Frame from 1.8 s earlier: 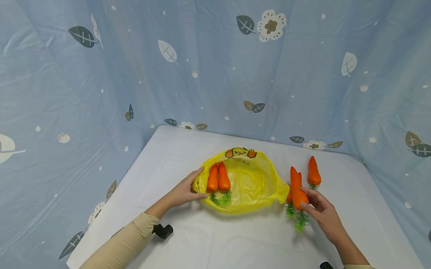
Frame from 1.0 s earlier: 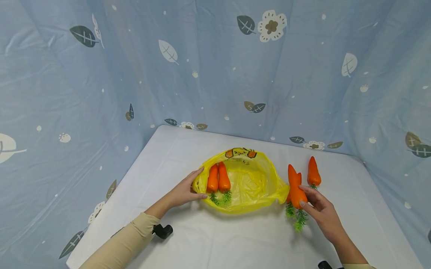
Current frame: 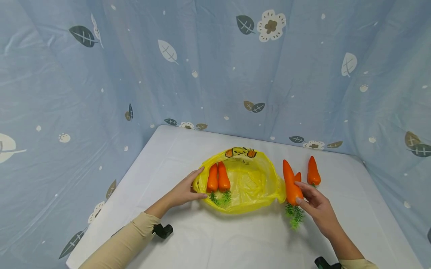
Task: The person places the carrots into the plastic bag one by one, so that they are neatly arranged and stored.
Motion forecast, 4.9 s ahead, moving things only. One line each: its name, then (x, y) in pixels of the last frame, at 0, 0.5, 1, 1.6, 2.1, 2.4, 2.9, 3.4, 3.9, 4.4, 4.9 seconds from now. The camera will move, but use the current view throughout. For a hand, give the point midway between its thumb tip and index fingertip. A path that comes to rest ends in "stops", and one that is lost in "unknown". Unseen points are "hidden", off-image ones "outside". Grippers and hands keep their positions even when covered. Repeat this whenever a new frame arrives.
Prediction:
orange toy carrot with green leaves: (293, 189) (289, 187) (284, 185) (278, 184) (275, 181) (271, 180) (264, 178) (257, 177) (252, 177) (245, 177) (241, 175)
right hand: (295, 192) (292, 191) (287, 189) (281, 188) (278, 186) (273, 184) (267, 182) (259, 181) (252, 180) (245, 178) (241, 176)

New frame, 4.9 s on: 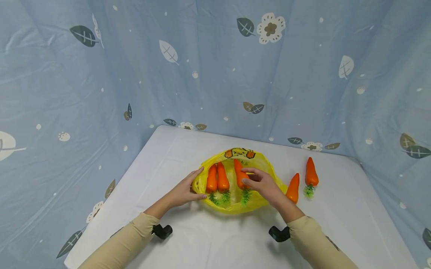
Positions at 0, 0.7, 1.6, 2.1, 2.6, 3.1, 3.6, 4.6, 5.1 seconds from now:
right hand: (240, 176) (235, 171) (232, 176) (230, 180) (229, 182) (229, 182) (232, 181) (239, 179) (247, 178)

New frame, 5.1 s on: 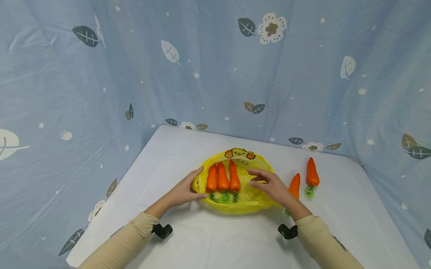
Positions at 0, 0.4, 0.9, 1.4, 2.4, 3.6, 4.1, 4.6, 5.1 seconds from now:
right hand: (248, 178) (253, 176) (258, 174) (265, 173) (277, 173) (290, 176) (295, 177) (302, 176) (309, 176)

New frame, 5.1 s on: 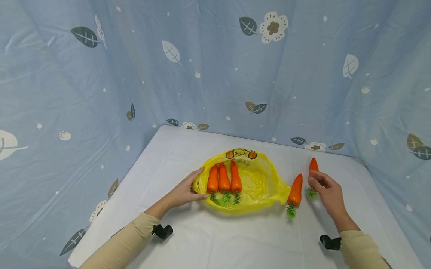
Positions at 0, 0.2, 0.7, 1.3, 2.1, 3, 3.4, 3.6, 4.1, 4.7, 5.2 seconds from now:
orange toy carrot with green leaves: (313, 173) (313, 173) (313, 174) (314, 174) (313, 180) stops
right hand: (312, 176) (314, 176) (317, 177) (315, 177) (313, 183) stops

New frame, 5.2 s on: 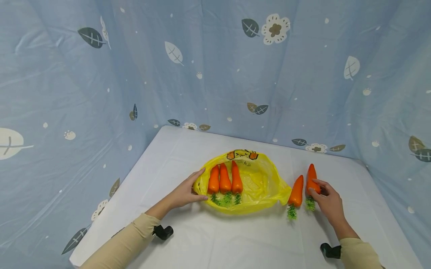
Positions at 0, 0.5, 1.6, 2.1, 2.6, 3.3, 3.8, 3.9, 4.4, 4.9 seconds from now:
orange toy carrot with green leaves: (312, 182) (309, 181) (304, 180) (302, 180) (298, 180) (295, 178) (292, 177) (291, 176) (286, 176) (277, 177)
right hand: (313, 186) (310, 185) (305, 185) (303, 185) (300, 184) (297, 184) (294, 183) (293, 183) (288, 182) (279, 183)

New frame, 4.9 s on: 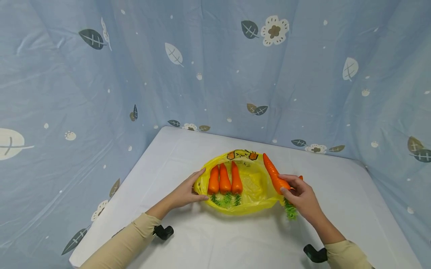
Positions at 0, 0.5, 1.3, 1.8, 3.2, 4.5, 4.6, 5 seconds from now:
orange toy carrot with green leaves: (276, 177) (268, 178) (259, 178) (255, 177) (247, 173) (245, 180) stops
right hand: (279, 184) (270, 184) (260, 182) (255, 180) (245, 177) (243, 187) stops

